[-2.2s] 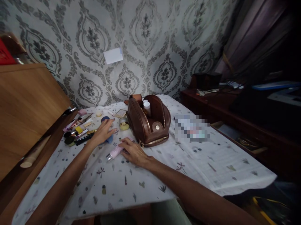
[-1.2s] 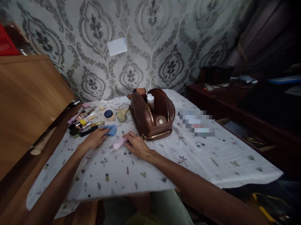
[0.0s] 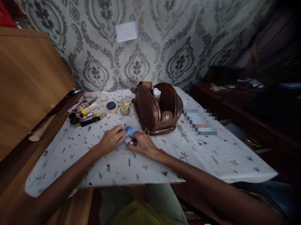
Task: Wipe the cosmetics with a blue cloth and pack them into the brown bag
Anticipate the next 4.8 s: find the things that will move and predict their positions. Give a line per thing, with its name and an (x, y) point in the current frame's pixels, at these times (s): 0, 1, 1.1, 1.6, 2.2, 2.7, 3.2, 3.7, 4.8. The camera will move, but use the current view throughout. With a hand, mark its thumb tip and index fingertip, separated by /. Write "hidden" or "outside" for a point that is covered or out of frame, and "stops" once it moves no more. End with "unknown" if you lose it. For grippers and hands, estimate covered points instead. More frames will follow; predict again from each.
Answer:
pink cosmetic tube: (128, 140) (128, 132) (126, 132) (121, 132) (121, 130) (121, 132) (118, 134) (116, 135) (120, 134)
blue cloth: (128, 132) (130, 126) (126, 125) (113, 127) (118, 126) (115, 134) (112, 129) (106, 139) (114, 134)
left hand: (125, 135)/(125, 136) (128, 131)/(127, 129) (124, 128)/(122, 128) (113, 121)/(112, 127) (117, 123)/(117, 122) (118, 127)/(115, 130) (113, 122)/(114, 125) (110, 129)/(108, 134) (116, 132)/(113, 134)
right hand: (128, 145)/(131, 141) (129, 137)/(131, 123) (129, 137)/(131, 122) (128, 134)/(129, 130) (123, 133)/(127, 128) (124, 134)/(127, 130) stops

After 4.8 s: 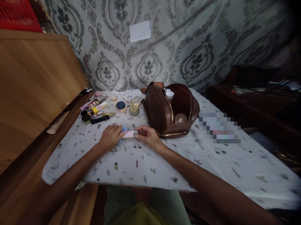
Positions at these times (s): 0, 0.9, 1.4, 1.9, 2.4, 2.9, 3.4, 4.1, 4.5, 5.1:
pink cosmetic tube: (128, 134) (128, 136) (123, 133) (124, 129) (128, 126) (127, 128) (133, 131) (131, 129) (132, 128) (127, 126)
blue cloth: (122, 133) (124, 136) (113, 129) (113, 119) (115, 123) (115, 122) (128, 127) (122, 126) (124, 125) (114, 118)
left hand: (124, 132)/(121, 133) (129, 132)/(125, 136) (114, 123)/(110, 130) (111, 112)/(112, 116) (120, 122)/(118, 119) (112, 116)/(114, 118) (126, 129)/(129, 127) (122, 127)/(124, 125) (125, 128)/(128, 122) (116, 120)/(115, 113)
right hand: (134, 136)/(134, 131) (133, 139)/(133, 133) (134, 136)/(134, 130) (135, 134)/(135, 129) (136, 132)/(137, 129) (137, 135)/(135, 130) (137, 135)/(136, 131) (137, 134)/(136, 127) (137, 131)/(136, 128) (137, 127)/(136, 132)

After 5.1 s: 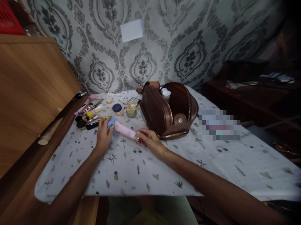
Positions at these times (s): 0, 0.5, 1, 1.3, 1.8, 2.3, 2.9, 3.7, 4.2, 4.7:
pink cosmetic tube: (125, 131) (122, 133) (127, 129) (126, 121) (124, 131) (126, 129) (142, 122) (150, 131) (145, 134) (142, 126)
blue cloth: (111, 123) (109, 129) (119, 134) (127, 143) (116, 134) (118, 134) (126, 143) (125, 141) (124, 143) (128, 148)
left hand: (113, 125)/(112, 118) (112, 122)/(111, 121) (120, 124)/(121, 129) (133, 136)/(131, 141) (118, 124)/(119, 125) (123, 128)/(122, 128) (131, 138)/(131, 138) (129, 132)/(127, 140) (134, 135)/(129, 147) (132, 133)/(131, 143)
right hand: (135, 132)/(135, 136) (130, 142)/(130, 137) (131, 140)/(131, 134) (133, 136)/(133, 132) (133, 138)/(129, 140) (130, 141)/(128, 138) (130, 140)/(133, 136) (132, 140)/(135, 131) (134, 143)/(133, 133) (132, 141)/(134, 137)

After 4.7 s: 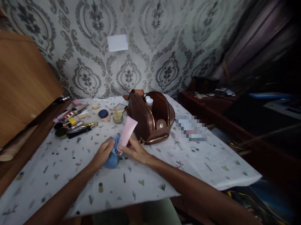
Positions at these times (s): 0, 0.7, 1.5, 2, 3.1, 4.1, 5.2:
pink cosmetic tube: (127, 132) (115, 141) (119, 140) (119, 137) (114, 140) (121, 140) (117, 136)
blue cloth: (113, 155) (109, 145) (106, 137) (109, 138) (103, 138) (117, 138) (102, 149)
right hand: (118, 147)/(120, 143) (120, 152)/(122, 149) (121, 143)/(122, 138) (124, 137)/(127, 131) (122, 142)/(121, 134) (121, 142)/(125, 139) (126, 133)/(129, 130)

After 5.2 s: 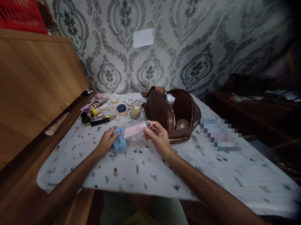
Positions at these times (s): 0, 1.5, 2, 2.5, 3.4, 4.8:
pink cosmetic tube: (135, 129) (146, 152) (141, 153) (145, 153) (149, 136) (202, 108)
blue cloth: (119, 139) (127, 142) (127, 146) (135, 142) (135, 147) (162, 132)
left hand: (120, 131)/(118, 136) (131, 129)/(130, 134) (134, 130)/(131, 136) (140, 125)/(136, 130) (141, 137)/(138, 136) (162, 129)/(170, 118)
right hand: (145, 127)/(147, 126) (140, 138)/(136, 147) (135, 135)/(133, 152) (145, 136)/(137, 138) (155, 131)/(153, 126) (223, 104)/(224, 99)

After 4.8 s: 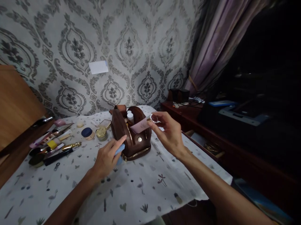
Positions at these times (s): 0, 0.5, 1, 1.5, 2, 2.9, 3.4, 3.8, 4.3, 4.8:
pink cosmetic tube: (142, 125) (136, 120) (135, 121) (134, 121) (134, 121) (133, 134) (133, 134) (133, 134) hidden hidden
blue cloth: (120, 152) (120, 154) (121, 155) (109, 154) (100, 158) (100, 159) (102, 136) (94, 151) (87, 156) (97, 156)
glass jar with gold lid: (102, 133) (102, 133) (102, 133) (102, 133) (102, 133) (102, 133) (102, 141) (103, 148) (103, 158) (104, 159)
left hand: (120, 148)/(125, 136) (121, 151)/(125, 137) (121, 152)/(125, 138) (108, 152)/(111, 140) (101, 158)/(101, 148) (99, 156)/(101, 152) (106, 132)/(105, 128) (100, 142)/(100, 143) (85, 154)/(85, 141) (98, 156)/(99, 146)
right hand: (149, 122)/(150, 117) (135, 118)/(135, 115) (133, 118)/(132, 114) (134, 117)/(134, 115) (133, 118)/(134, 116) (140, 137)/(137, 139) (106, 169)/(104, 160) (102, 162)/(106, 141) (98, 170)/(102, 152) (98, 172)/(99, 152)

